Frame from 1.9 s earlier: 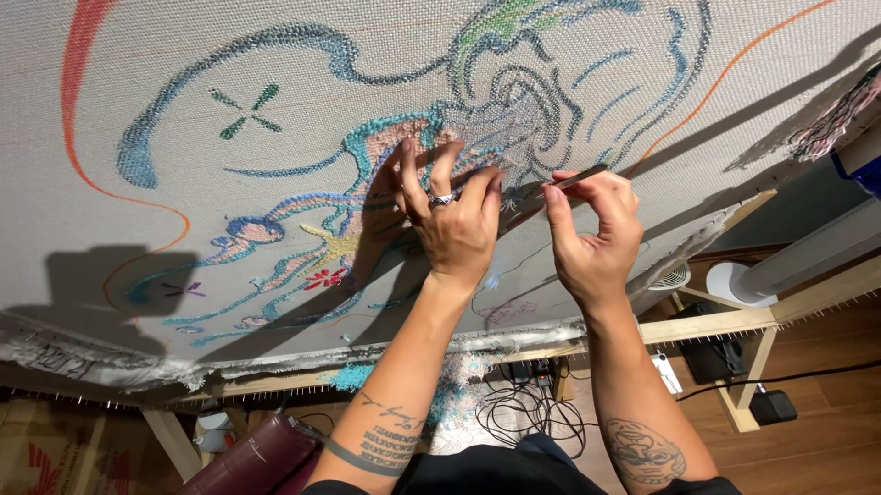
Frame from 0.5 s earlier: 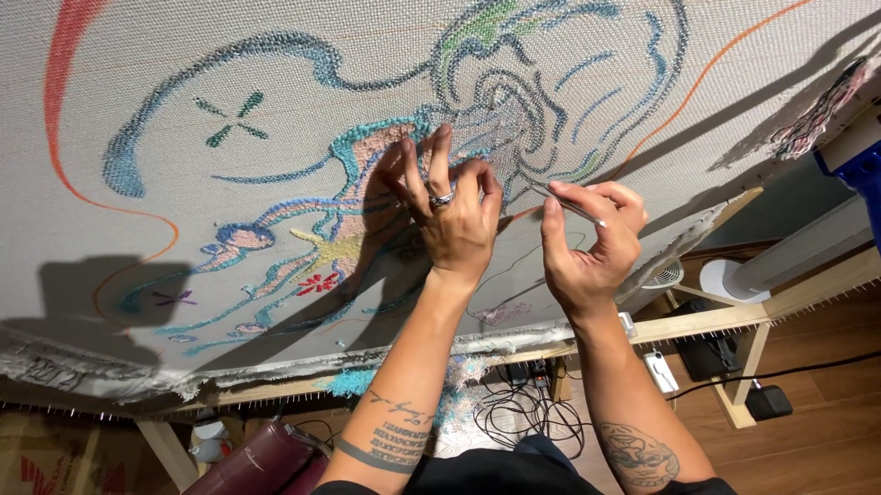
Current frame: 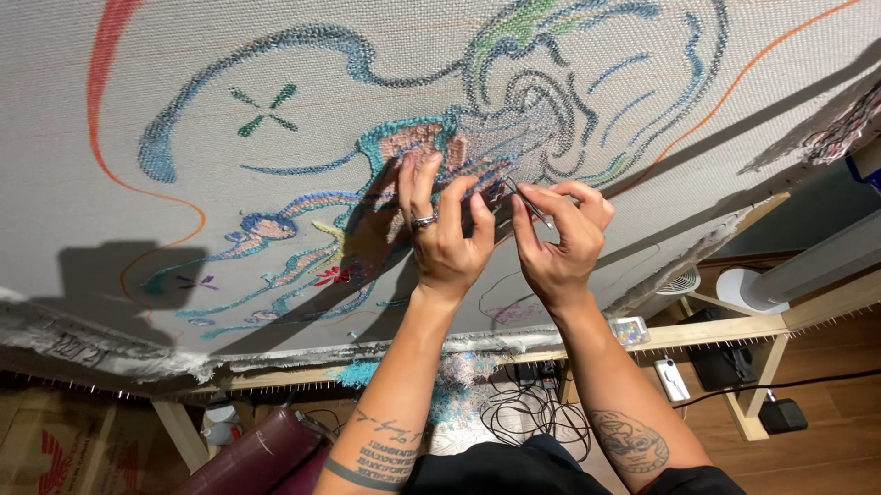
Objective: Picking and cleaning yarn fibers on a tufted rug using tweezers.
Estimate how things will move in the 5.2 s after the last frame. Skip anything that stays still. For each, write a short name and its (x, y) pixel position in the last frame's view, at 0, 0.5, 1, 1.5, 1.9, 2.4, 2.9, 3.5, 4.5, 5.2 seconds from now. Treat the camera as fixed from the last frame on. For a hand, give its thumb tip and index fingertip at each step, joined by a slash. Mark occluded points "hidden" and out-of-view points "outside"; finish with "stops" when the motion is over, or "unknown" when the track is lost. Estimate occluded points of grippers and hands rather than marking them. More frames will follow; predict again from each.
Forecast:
metal tweezers: (530, 205) (515, 202) (547, 216) (516, 210) (531, 223) (543, 210) (519, 207) (552, 218) (538, 219) (558, 209)
left hand: (478, 194)/(476, 177) (495, 197)/(500, 154) (499, 202)/(499, 151) (500, 199)/(498, 150) (497, 202)/(500, 151) (495, 208)/(498, 153) (495, 206)/(499, 150) (505, 186)/(489, 185) (488, 197)/(498, 161) (490, 199)/(500, 161)
right hand: (513, 195)/(519, 188) (496, 188)/(503, 179) (529, 191)/(530, 186) (500, 192)/(501, 189) (514, 203)/(519, 201) (527, 191)/(528, 188) (501, 189)/(506, 187) (533, 203)/(538, 197) (523, 203)/(527, 197) (542, 191)/(546, 187)

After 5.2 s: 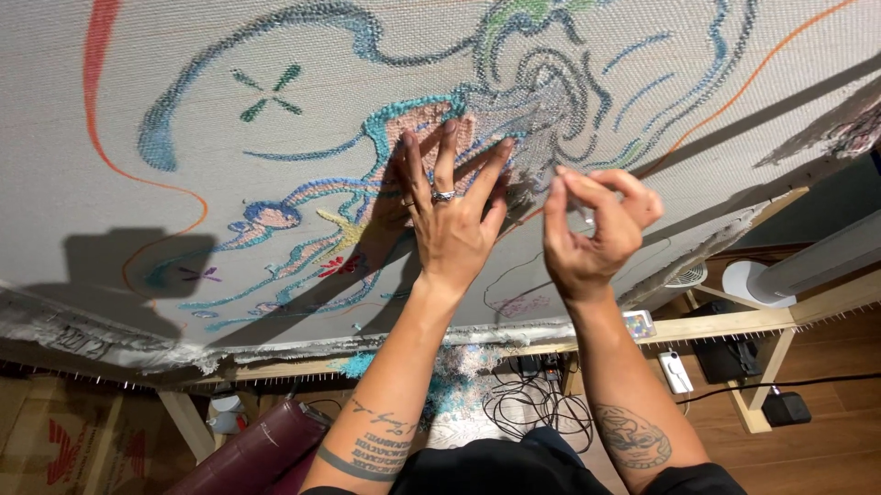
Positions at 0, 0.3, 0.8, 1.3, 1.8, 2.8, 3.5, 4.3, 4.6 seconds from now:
metal tweezers: (573, 195) (528, 193) (550, 208) (547, 208) (535, 197) (533, 195) (528, 197) (537, 203) (556, 209)
left hand: (501, 186)/(513, 147) (498, 190)/(515, 147) (498, 191)/(515, 148) (504, 184)/(515, 146) (513, 161)/(514, 147) (510, 161)/(513, 146) stops
right hand: (557, 177)/(561, 172) (518, 179)/(521, 175) (534, 189)/(539, 182) (538, 187)/(538, 178) (526, 186)/(531, 185) (523, 182)/(527, 181) (518, 183)/(521, 180) (523, 185)/(532, 186) (540, 187)/(543, 188)

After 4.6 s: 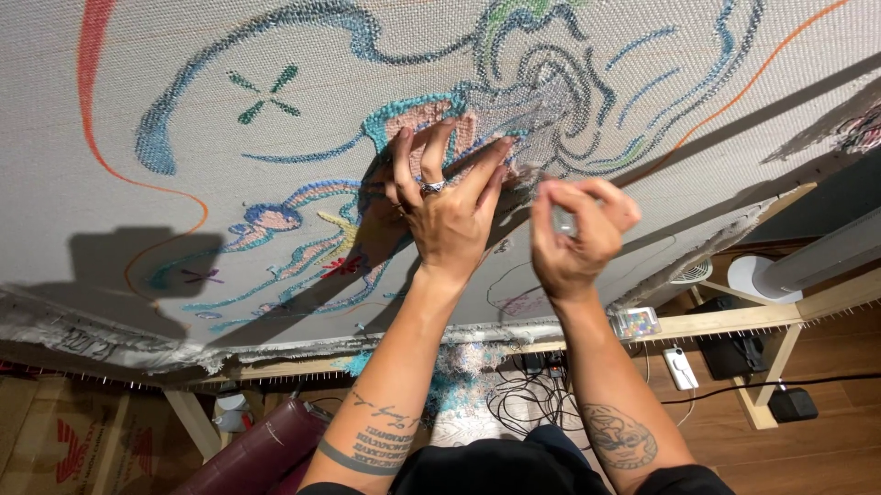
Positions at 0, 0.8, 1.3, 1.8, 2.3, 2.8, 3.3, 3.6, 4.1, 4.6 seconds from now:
metal tweezers: (557, 208) (561, 207) (566, 207) (546, 205) (523, 202) (568, 207) (530, 204) (537, 210) (544, 211) (579, 213)
left hand: (507, 163)/(516, 144) (506, 165)/(515, 145) (511, 172)/(516, 147) (512, 196)/(512, 150) (505, 195)/(511, 151) (503, 195)/(512, 152) (507, 191)/(514, 153) (505, 193)/(513, 153) (502, 194)/(514, 153) (517, 194)/(512, 155)
right hand: (542, 185)/(544, 185) (542, 187)/(550, 185) (548, 185)/(553, 187) (526, 195)/(534, 185) (511, 190)/(518, 189) (555, 186)/(559, 184) (517, 185)/(524, 185) (526, 189)/(527, 192) (527, 191)/(534, 191) (558, 194)/(568, 189)

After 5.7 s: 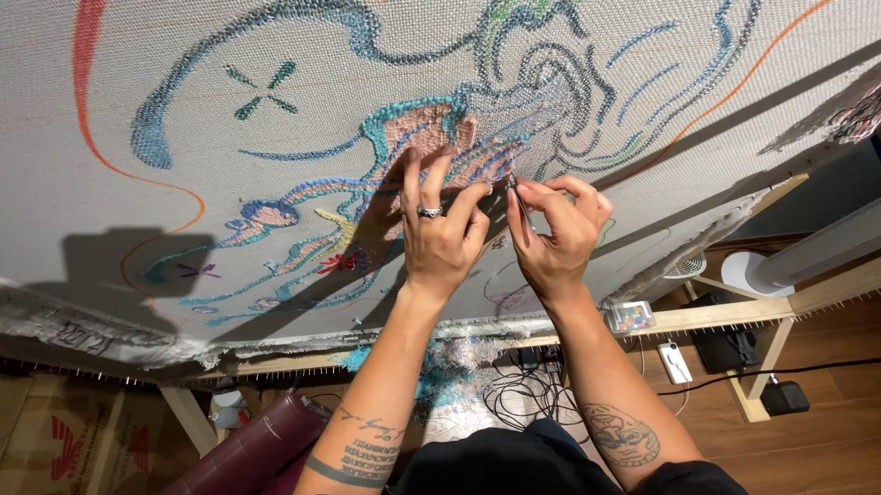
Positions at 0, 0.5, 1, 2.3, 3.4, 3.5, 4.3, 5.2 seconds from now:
metal tweezers: (522, 205) (554, 213) (550, 208) (515, 199) (553, 197) (547, 210) (550, 213) (522, 212)
left hand: (475, 202)/(489, 187) (491, 203)/(492, 181) (499, 205)/(489, 188) (496, 184)/(500, 163) (487, 183)/(507, 150) stops
right hand: (508, 189)/(514, 190) (537, 187)/(539, 190) (532, 181)/(530, 187) (504, 178)/(509, 188) (542, 175)/(547, 176) (529, 183)/(536, 185) (534, 185)/(538, 181) (508, 193)/(517, 194)

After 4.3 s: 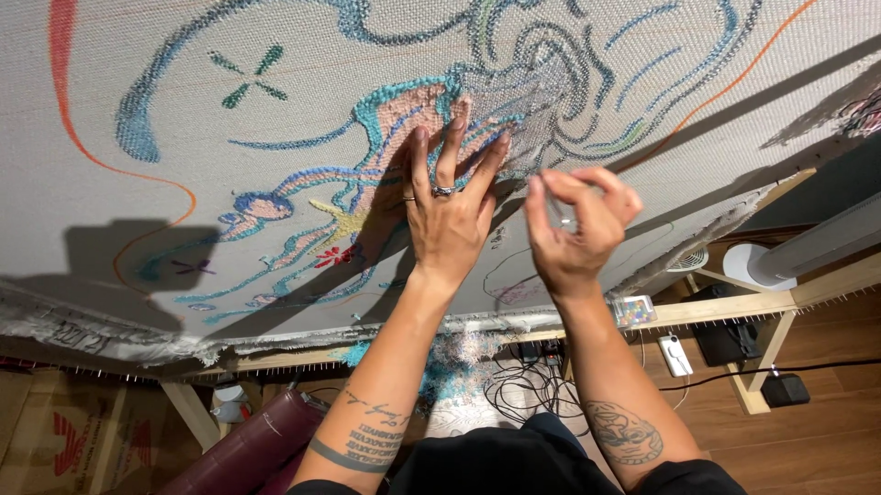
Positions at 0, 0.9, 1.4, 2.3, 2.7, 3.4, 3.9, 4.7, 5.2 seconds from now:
metal tweezers: (555, 205) (526, 204) (529, 210) (571, 207) (566, 208) (576, 219) (592, 203) (558, 205) (519, 192)
left hand: (490, 175)/(511, 143) (492, 179)/(510, 147) (493, 178)/(512, 145) (508, 183)/(512, 153) (504, 181)/(500, 183) (539, 199)/(535, 178) (522, 229)/(503, 226) (510, 201)/(503, 185) (498, 175)/(514, 137)
right hand: (539, 176)/(543, 172) (512, 185)/(521, 185) (515, 187)/(518, 190) (548, 189)/(560, 185) (544, 202)/(551, 197) (553, 217)/(561, 216) (572, 195)/(578, 185) (539, 191)/(545, 183) (510, 182)/(514, 176)

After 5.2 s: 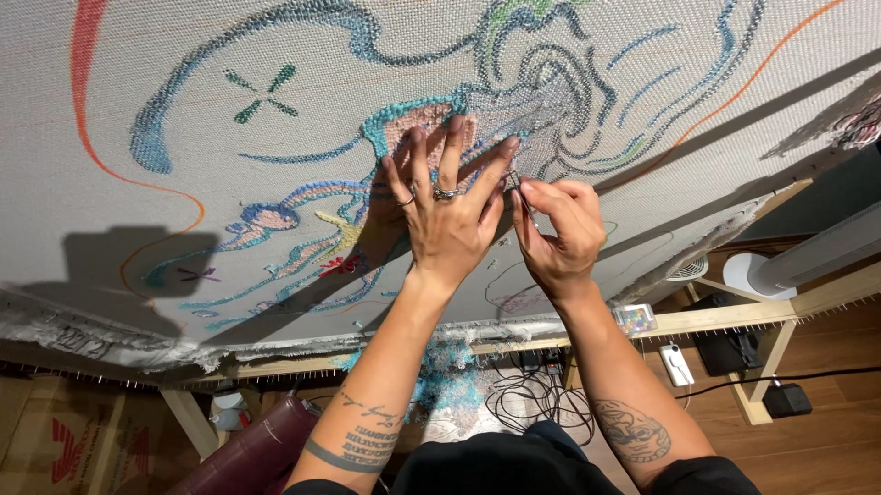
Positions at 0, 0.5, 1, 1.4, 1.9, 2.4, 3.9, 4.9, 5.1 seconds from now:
metal tweezers: (523, 201) (538, 206) (523, 200) (568, 210) (541, 204) (528, 199) (566, 200) (564, 191) (565, 190)
left hand: (502, 184)/(518, 148) (492, 178)/(518, 146) (491, 180)/(519, 145) (490, 180)/(519, 145) (492, 183)/(520, 146) (491, 182)/(519, 145) (495, 184)/(519, 145) (514, 179)/(510, 169) (513, 175)/(506, 177)
right hand: (514, 191)/(518, 186) (527, 190)/(525, 196) (514, 182)/(515, 190) (546, 187)/(551, 189) (528, 182)/(529, 188) (517, 180)/(519, 184) (546, 177)/(555, 175) (546, 191)/(556, 184) (545, 189)/(555, 183)

